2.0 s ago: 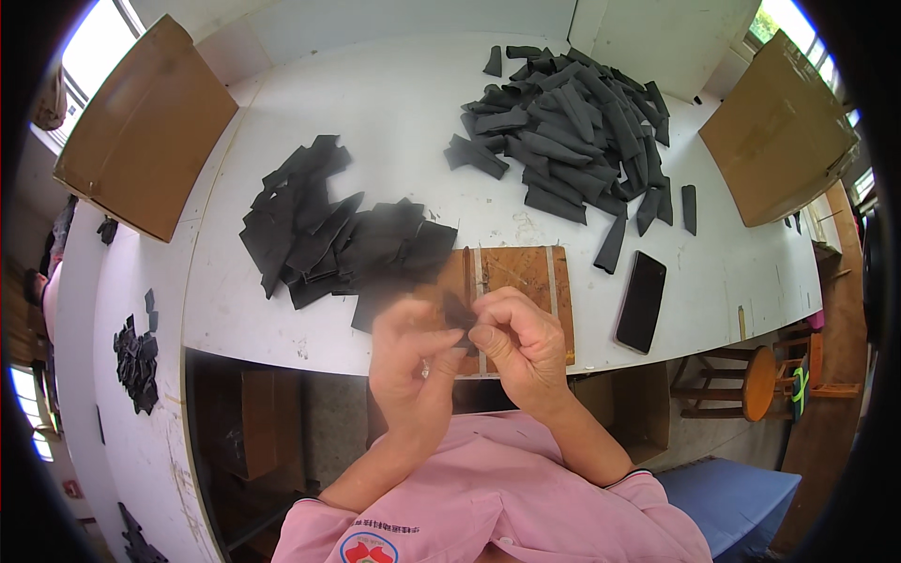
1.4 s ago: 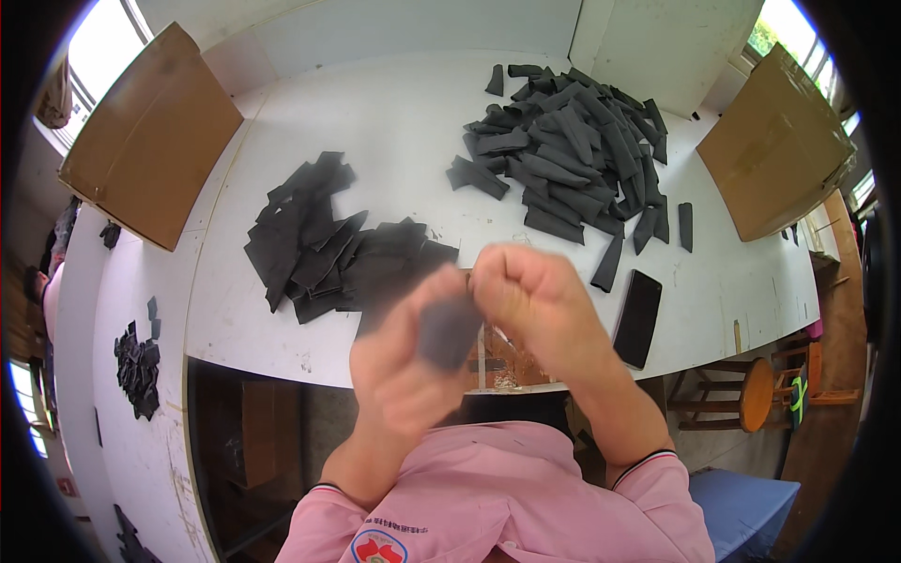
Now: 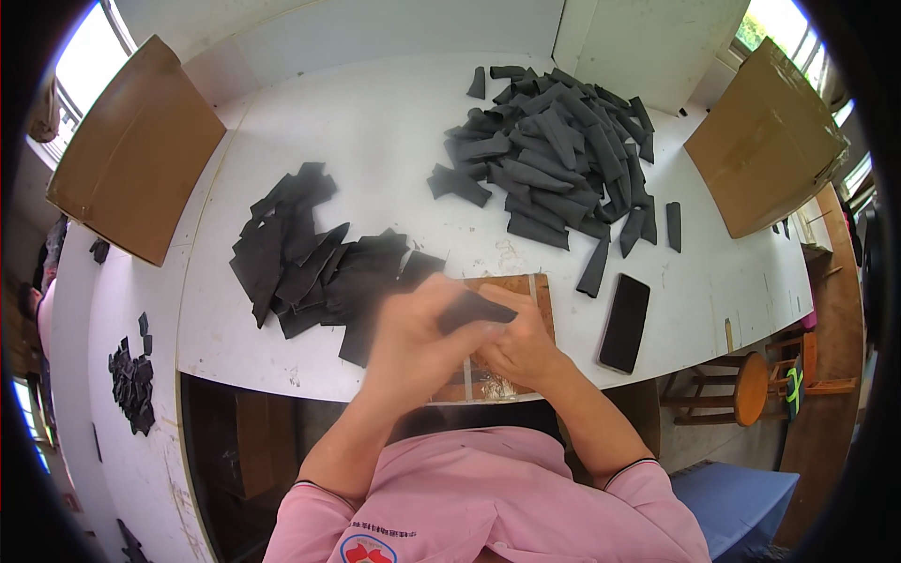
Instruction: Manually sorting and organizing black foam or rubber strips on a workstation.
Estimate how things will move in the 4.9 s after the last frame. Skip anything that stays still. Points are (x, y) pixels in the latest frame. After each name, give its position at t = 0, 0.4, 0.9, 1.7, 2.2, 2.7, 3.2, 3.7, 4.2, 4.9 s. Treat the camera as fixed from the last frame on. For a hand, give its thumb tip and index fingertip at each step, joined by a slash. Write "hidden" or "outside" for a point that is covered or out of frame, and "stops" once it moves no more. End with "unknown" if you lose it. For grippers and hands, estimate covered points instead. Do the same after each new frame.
black fabric sleeve piece: (474, 311) (462, 316) (448, 262) hidden hidden hidden hidden hidden hidden hidden
black fabric sleeve piece: (421, 269) (421, 269) (430, 305) (444, 358) (453, 358) (462, 356) (472, 357) (449, 337) (437, 348) (462, 367)
left hand: (486, 321)/(477, 322) (457, 315)/(459, 293) (405, 275)/(406, 265) (430, 376)/(416, 333) (439, 379)/(435, 376) (446, 378)/(441, 385) (438, 372)/(438, 372) (431, 364)/(427, 352) (413, 353)/(405, 333) (452, 378)/(451, 365)
right hand: (457, 339)/(469, 329) (450, 332)/(462, 322) (449, 308)/(468, 307) (439, 374)/(443, 362) (461, 369)/(472, 368) (473, 375)/(473, 370) (472, 395)/(476, 394) (440, 383)/(452, 377) (440, 375)/(439, 385) (476, 368)/(476, 368)

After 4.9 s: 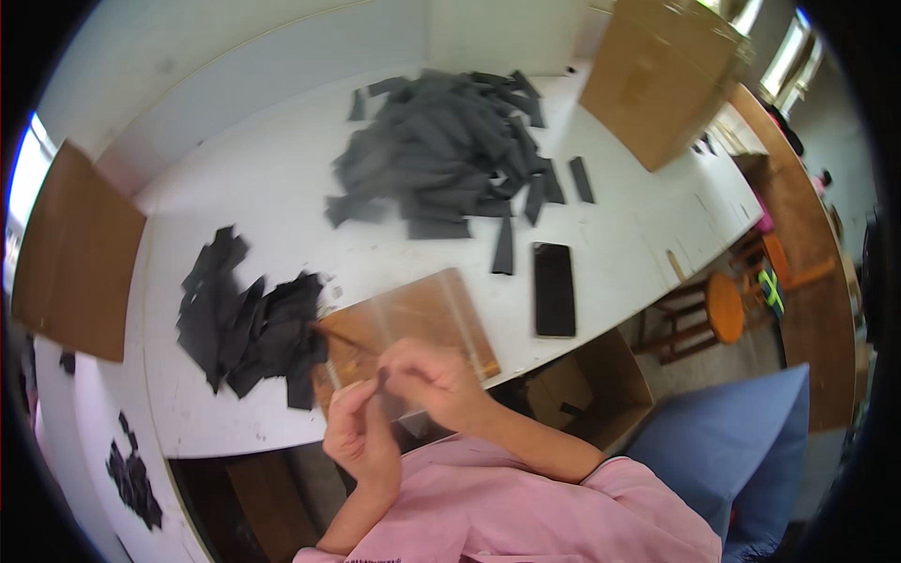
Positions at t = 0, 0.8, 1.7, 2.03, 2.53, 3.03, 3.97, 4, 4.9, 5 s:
black fabric sleeve piece: (383, 383) (332, 328) (321, 338) (371, 329) (347, 336) (378, 117) hidden hidden hidden hidden
black fabric sleeve piece: hidden hidden hidden hidden hidden hidden (308, 364) (313, 366) (415, 380) (413, 380)
left hand: (374, 396)/(368, 384) (314, 333)/(326, 307) (298, 350)/(299, 350) (376, 338)/(367, 332) (303, 333)/(316, 323) (271, 303)/(275, 299) (289, 371)/(276, 343) (303, 380)/(288, 350) (388, 390)/(387, 382) (384, 386)/(380, 375)
right hand: (391, 380)/(391, 380) (339, 303)/(356, 329) (355, 355)/(376, 338) (364, 358)/(360, 343) (360, 351)/(375, 342) (351, 206)/(362, 246) (348, 399)/(356, 384) (344, 402)/(351, 383) (406, 404)/(417, 394) (407, 399)/(422, 389)

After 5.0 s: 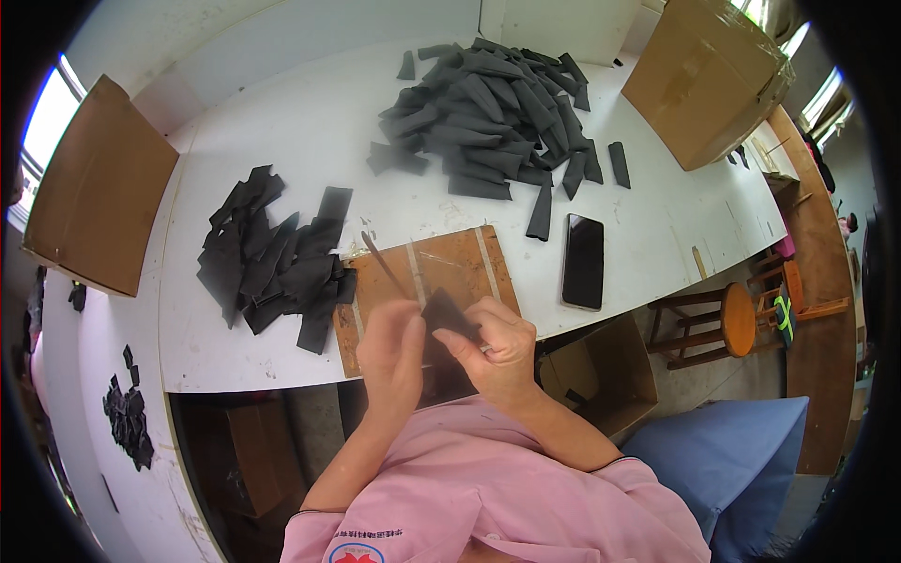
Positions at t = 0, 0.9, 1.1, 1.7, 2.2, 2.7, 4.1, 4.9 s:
black fabric sleeve piece: (448, 318) (445, 309) (442, 307) (409, 328) (375, 305) (372, 309) (379, 274) (374, 276)
left hand: (417, 321)/(415, 311) (417, 330)/(417, 325) (415, 326)/(413, 326) (396, 319)/(396, 318) (368, 307)/(368, 299) (369, 308)/(369, 291) (344, 260)/(362, 233) (334, 254)/(336, 251)
right hand: (440, 337)/(455, 329) (464, 327)/(461, 316) (457, 325)/(452, 314) (415, 341)/(423, 315) (403, 312)/(408, 303) (386, 311)/(388, 324) (381, 234)/(394, 263) (376, 287)/(397, 258)

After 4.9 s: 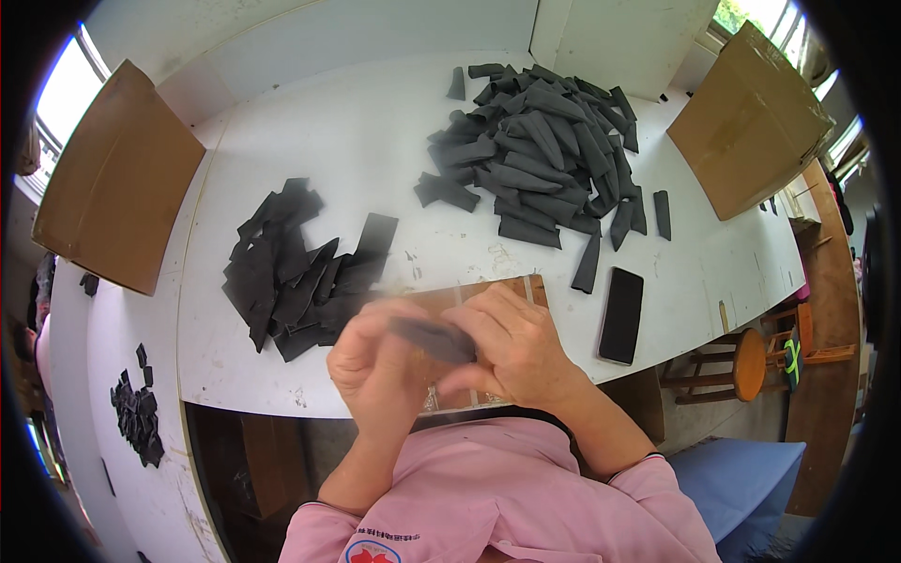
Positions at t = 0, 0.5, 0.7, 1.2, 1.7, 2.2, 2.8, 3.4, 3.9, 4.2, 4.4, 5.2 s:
black fabric sleeve piece: (434, 339) (481, 329) (468, 320) (432, 331) (440, 340) (469, 326) (532, 153) (491, 166) (460, 177) stops
black fabric sleeve piece: hidden hidden hidden hidden hidden hidden (340, 268) (455, 379) (455, 381) (460, 379) (459, 382) (416, 354)
left hand: (405, 333)/(406, 327) (478, 339)/(477, 326) (485, 338)/(480, 323) (383, 327)/(387, 319) (402, 321)/(405, 332) (375, 237)/(360, 236) (324, 276)/(318, 258) (416, 371)/(401, 357) (444, 396)/(444, 399) (436, 402)/(441, 395) (431, 405)/(440, 395) (430, 388)/(424, 381)
right hand: (444, 363)/(464, 330) (462, 349)/(459, 336) (454, 349)/(454, 335) (441, 352)/(464, 347) (453, 352)/(466, 340) (457, 358)/(474, 358) (509, 204)/(510, 209) (460, 378)/(468, 374) (477, 388)/(477, 383) (480, 389)/(482, 386) (480, 395)/(481, 390) (456, 379)/(458, 372)

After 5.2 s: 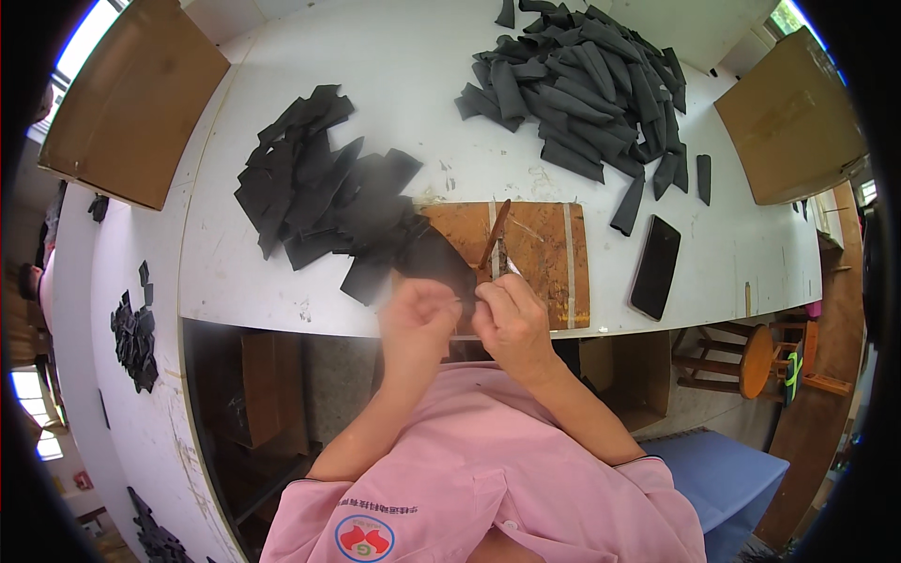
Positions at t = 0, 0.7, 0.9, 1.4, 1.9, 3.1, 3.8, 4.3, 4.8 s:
black fabric sleeve piece: (441, 267) (480, 346) (483, 308) (509, 280) (482, 218) (473, 224) (505, 224) (471, 227) (630, 38)
left hand: (451, 308)/(446, 299) (469, 353)/(484, 299) (484, 337)/(485, 289) (468, 254)/(464, 219) (453, 204)/(473, 182) (460, 231)/(464, 225) (518, 236)/(520, 218) (425, 209)/(445, 207) (381, 180)/(377, 170)
right hand: (481, 301)/(485, 293) (489, 303)/(486, 316) (498, 303)/(498, 306) (540, 249)/(532, 265) (501, 200)/(506, 233) (498, 247)/(515, 235) (491, 253)/(502, 247) (477, 259)/(505, 259) (589, 93)/(575, 119)

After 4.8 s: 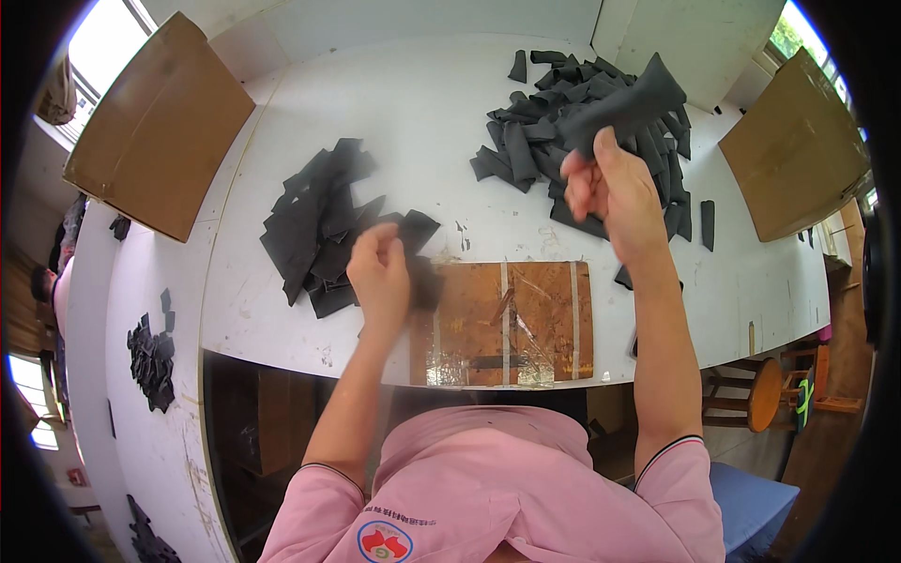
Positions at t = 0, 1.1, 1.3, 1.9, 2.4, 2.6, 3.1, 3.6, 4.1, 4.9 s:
black fabric sleeve piece: (415, 231) (498, 354) (505, 363) (488, 355) (463, 338) (453, 332) (435, 331) (479, 425) (481, 360) (504, 324)
left hand: (399, 242)/(396, 231) (467, 339)/(461, 331) (482, 366)/(474, 360) (472, 360)/(474, 360) (462, 358)/(458, 358) (433, 338)/(429, 330) (420, 333)/(418, 314) (464, 442)/(496, 386) (473, 351)/(472, 343) (483, 322)/(462, 312)
right hand: (588, 168)/(576, 189) (497, 360)/(515, 359) (501, 360)/(517, 360) (506, 364)/(511, 360) (480, 367)/(484, 356) (464, 351)/(472, 349) (453, 346)/(454, 359) (478, 395)/(485, 399) (485, 360)/(501, 355) (509, 323)/(534, 320)

